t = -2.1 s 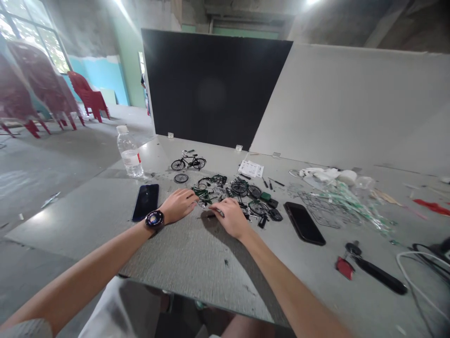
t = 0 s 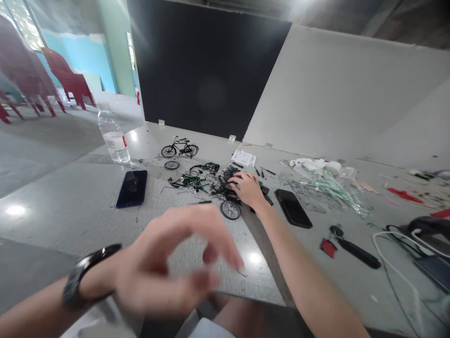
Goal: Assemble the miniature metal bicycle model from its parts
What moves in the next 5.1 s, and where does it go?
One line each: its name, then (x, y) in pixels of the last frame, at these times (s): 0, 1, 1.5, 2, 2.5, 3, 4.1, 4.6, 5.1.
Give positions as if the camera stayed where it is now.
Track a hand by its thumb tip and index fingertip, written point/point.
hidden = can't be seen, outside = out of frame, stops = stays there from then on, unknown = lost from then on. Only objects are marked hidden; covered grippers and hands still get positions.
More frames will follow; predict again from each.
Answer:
green miniature bicycle frame: (193, 182) (193, 182) (193, 182) (198, 179) (185, 170) (189, 172) (193, 178) stops
right hand: (233, 183)/(229, 183) (232, 179)/(226, 179) (208, 185)/(208, 183) (204, 188)/(206, 187) (197, 199)/(193, 193) (195, 201)/(192, 196) (207, 187)/(204, 187) (211, 185)/(203, 176) (207, 189)/(199, 181)

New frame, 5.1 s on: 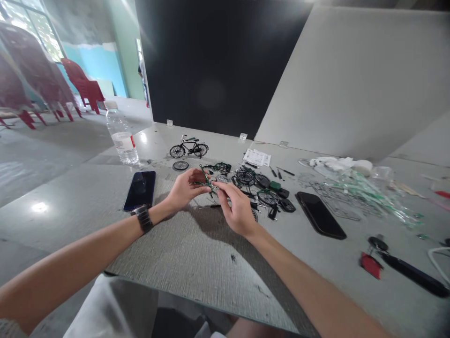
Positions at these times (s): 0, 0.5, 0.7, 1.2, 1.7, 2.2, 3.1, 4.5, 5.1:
green miniature bicycle frame: (209, 182) (206, 182) (203, 184) (202, 185) (187, 171) stops
left hand: (213, 189)/(207, 176) (211, 188)/(204, 176) (211, 188)/(205, 179) (212, 190)/(209, 185) (201, 173)/(197, 172) (197, 168)/(193, 170) stops
right hand: (220, 193)/(210, 184) (217, 193)/(209, 185) (213, 197)/(208, 185) (216, 193)/(214, 182) (217, 192)/(215, 182) (211, 200)/(212, 186) (220, 193)/(218, 194) (251, 185)/(245, 182) (250, 186)/(245, 181)

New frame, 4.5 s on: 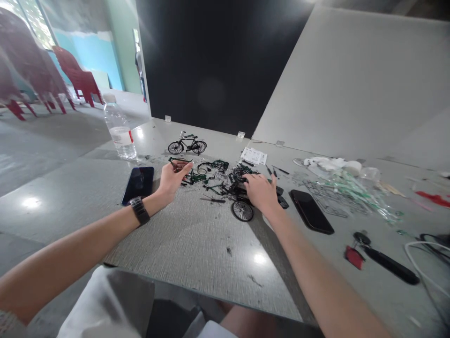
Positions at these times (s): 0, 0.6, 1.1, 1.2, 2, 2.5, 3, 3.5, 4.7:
green miniature bicycle frame: (183, 167) (184, 168) (184, 168) (184, 168) (184, 167) (184, 167) (184, 166) (187, 169) (201, 179)
left hand: (193, 163)/(189, 165) (195, 165)/(191, 167) (196, 167)/(192, 168) (196, 167)/(192, 168) (196, 167)/(192, 168) (195, 166)/(192, 168) (195, 165)/(191, 168) (195, 164)/(193, 168) (204, 172)/(199, 177)
right hand: (248, 182)/(242, 179) (247, 183)/(242, 179) (243, 184)/(237, 179) (244, 188)/(236, 185) (238, 187)/(231, 182) (229, 188)/(228, 190) (231, 184)/(231, 185) (210, 162)/(211, 162) (241, 174)/(241, 177)

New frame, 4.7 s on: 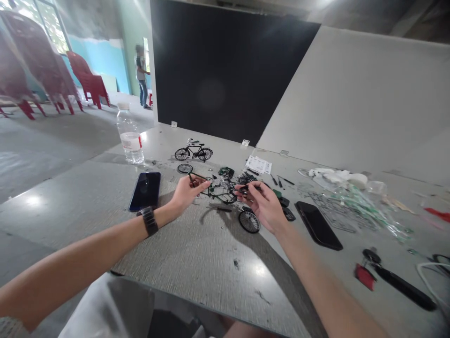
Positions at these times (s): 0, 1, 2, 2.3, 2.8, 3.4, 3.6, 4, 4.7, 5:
green miniature bicycle frame: (207, 188) (211, 191) (215, 195) stops
small silver bicycle rack: (242, 190) (235, 191) (226, 195) (224, 194) (227, 196) (228, 197) (228, 197) (229, 199) (230, 200) (225, 201)
left hand: (211, 182)/(206, 186) (214, 186)/(209, 190) (219, 191)/(214, 194) (217, 190)/(214, 193) (220, 193)/(218, 195) (220, 194)/(219, 195) (219, 194)/(216, 196) (221, 194)/(218, 195) (219, 193)/(216, 193) (219, 191)/(215, 192)
right hand: (249, 185)/(248, 188) (242, 190)/(235, 186) (226, 202)/(225, 196) (227, 200)/(225, 196) (227, 203)/(226, 199) (226, 203)/(225, 201) (226, 204)/(227, 203) (225, 204)/(228, 203) (222, 208)/(225, 200) (221, 210)/(225, 199)

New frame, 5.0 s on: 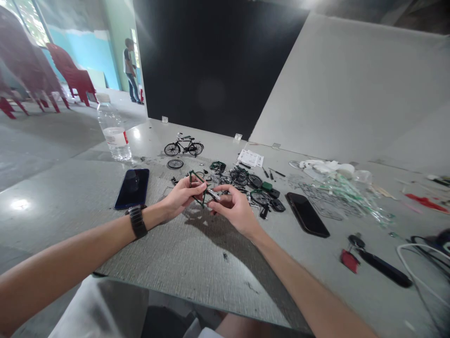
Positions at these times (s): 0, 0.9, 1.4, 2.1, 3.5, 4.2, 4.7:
left hand: (207, 184)/(204, 186) (210, 186)/(203, 180) (211, 189)/(203, 183) (211, 191)/(203, 188) (208, 187)/(200, 184) (209, 191)/(206, 187) (203, 182)/(197, 178)
right hand: (209, 203)/(214, 192) (210, 199)/(214, 200) (210, 199)/(217, 200) (212, 199)/(217, 200) (239, 187)/(235, 185) (212, 199)/(209, 190) (231, 191)/(228, 185)

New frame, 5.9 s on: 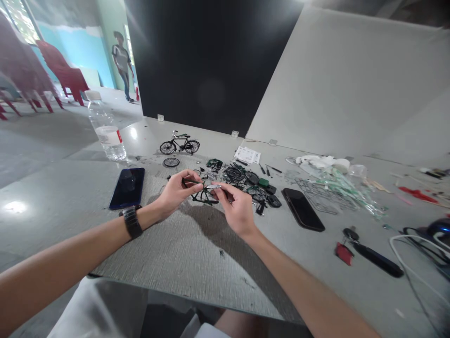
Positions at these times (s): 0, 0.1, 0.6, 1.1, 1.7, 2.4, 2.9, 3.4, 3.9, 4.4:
green miniature bicycle frame: (202, 192) (202, 191) (201, 191) (200, 190) (199, 191) (202, 186) (209, 192) (201, 181) (201, 178) (200, 177)
small silver bicycle rack: (214, 187) (214, 187) (214, 185) (213, 186) (212, 189) (219, 198) (222, 197) (216, 199) hidden hidden
left hand: (204, 185)/(198, 181) (205, 186)/(198, 181) (203, 184)/(197, 180) (203, 184)/(197, 180) (204, 187)/(199, 182) (207, 187)/(199, 177) (212, 188)/(213, 189) (210, 188)/(211, 185) (206, 186)/(207, 180) (203, 183)/(203, 177)
right hand: (216, 188)/(210, 185) (216, 188)/(210, 185) (216, 188)/(211, 182) (213, 191)/(210, 183) (211, 191)/(209, 188) (210, 197)/(211, 191) (216, 194)/(211, 188) (210, 201)/(203, 187) (222, 187)/(218, 181) (211, 195)/(211, 187)

